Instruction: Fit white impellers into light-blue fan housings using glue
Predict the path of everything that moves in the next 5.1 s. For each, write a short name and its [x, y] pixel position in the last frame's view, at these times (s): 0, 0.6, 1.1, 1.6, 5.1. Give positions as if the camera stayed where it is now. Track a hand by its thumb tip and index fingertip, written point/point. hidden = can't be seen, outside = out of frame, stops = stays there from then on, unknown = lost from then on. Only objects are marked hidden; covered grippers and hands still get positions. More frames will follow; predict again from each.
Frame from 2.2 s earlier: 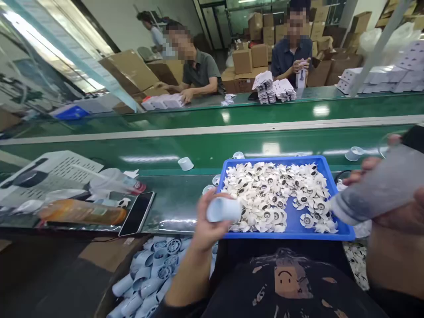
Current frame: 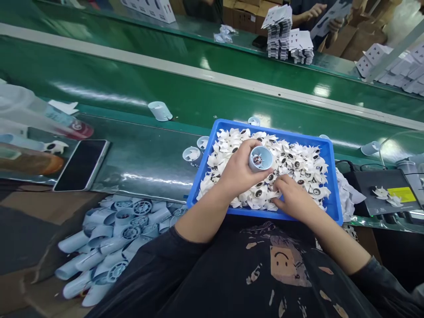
light-blue fan housing: [260, 159] [270, 161] [276, 165] [305, 195] [247, 118]
white plastic impeller: hidden [293, 206] [293, 201] [290, 192] hidden
left hand: [272, 170]/[261, 148] [273, 173]/[270, 151] [269, 179]/[265, 155] [283, 203]/[289, 183] [288, 217]/[300, 192]
right hand: [274, 196]/[274, 189] [301, 206]/[285, 205] [297, 204]/[289, 200] [293, 195]/[287, 186] unknown

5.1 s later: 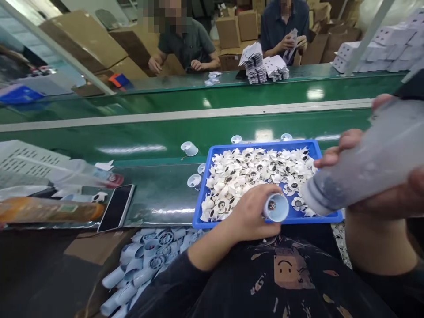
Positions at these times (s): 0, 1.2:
light-blue fan housing: [276, 208] [253, 172]
left hand: [278, 220]/[281, 193] [268, 179]/[258, 160]

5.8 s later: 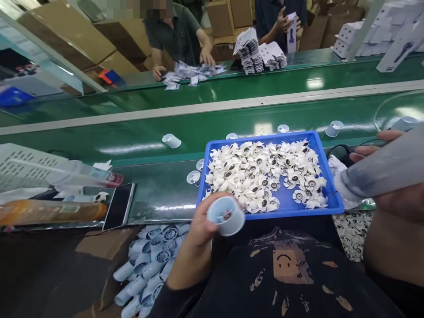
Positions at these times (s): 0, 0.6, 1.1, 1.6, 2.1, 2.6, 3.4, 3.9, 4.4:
translucent glue dispenser: [384, 168] [402, 174] [388, 162] [390, 167] stops
light-blue fan housing: [226, 216] [304, 219] [302, 219] [262, 184] [267, 186] [267, 184] [262, 179] [263, 181] [273, 195]
left hand: [214, 231]/[229, 201] [331, 243]/[322, 207] [326, 249]/[318, 206] [270, 191]/[264, 173] [272, 193]/[268, 175] [270, 191]/[269, 174] [267, 186]/[263, 170] [269, 190]/[261, 169] [275, 200]/[276, 185]

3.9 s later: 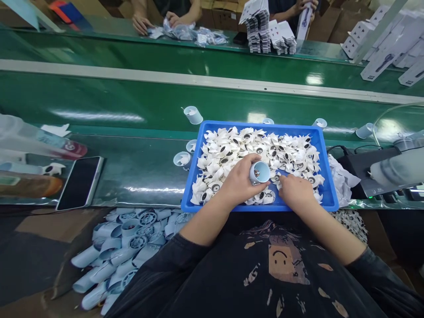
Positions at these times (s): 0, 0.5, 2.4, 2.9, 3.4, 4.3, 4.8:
translucent glue dispenser: [399, 170] [399, 170] hidden hidden [407, 161] hidden hidden
light-blue fan housing: [260, 173] [269, 189] [157, 114] stops
light-blue fan housing: hidden hidden hidden [148, 233] [287, 199] [262, 176] [261, 177]
left hand: [268, 183]/[262, 160] [274, 194]/[276, 179] [190, 212]/[186, 213] [159, 241]/[156, 218] [301, 214]/[303, 188] [277, 186]/[273, 166] [275, 186]/[268, 166]

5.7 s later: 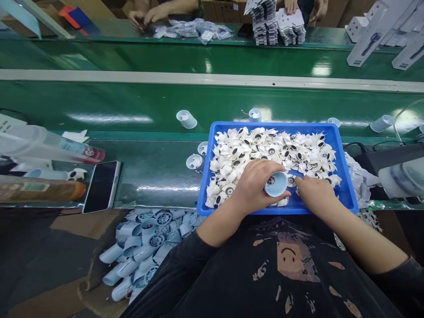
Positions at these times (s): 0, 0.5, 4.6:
translucent glue dispenser: [403, 179] hidden outside
light-blue fan housing: [276, 184] [273, 177] [183, 118]
left hand: [295, 193]/[285, 172] [286, 185]/[276, 163] [221, 235]/[199, 188]

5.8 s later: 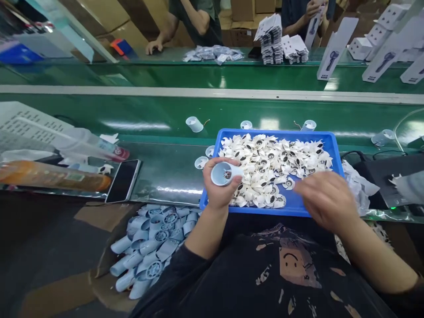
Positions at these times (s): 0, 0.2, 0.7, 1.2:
light-blue fan housing: [225, 174] [235, 178] [244, 183] [242, 180]
white plastic impeller: [289, 184] [289, 184] [294, 198] [294, 191]
left hand: [241, 178]/[223, 163] [254, 182]/[238, 165] [261, 189]/[250, 170] [260, 188]/[243, 169]
right hand: [294, 185]/[290, 178] [294, 181]/[292, 181] [301, 201]/[295, 201] [299, 192]/[294, 191]

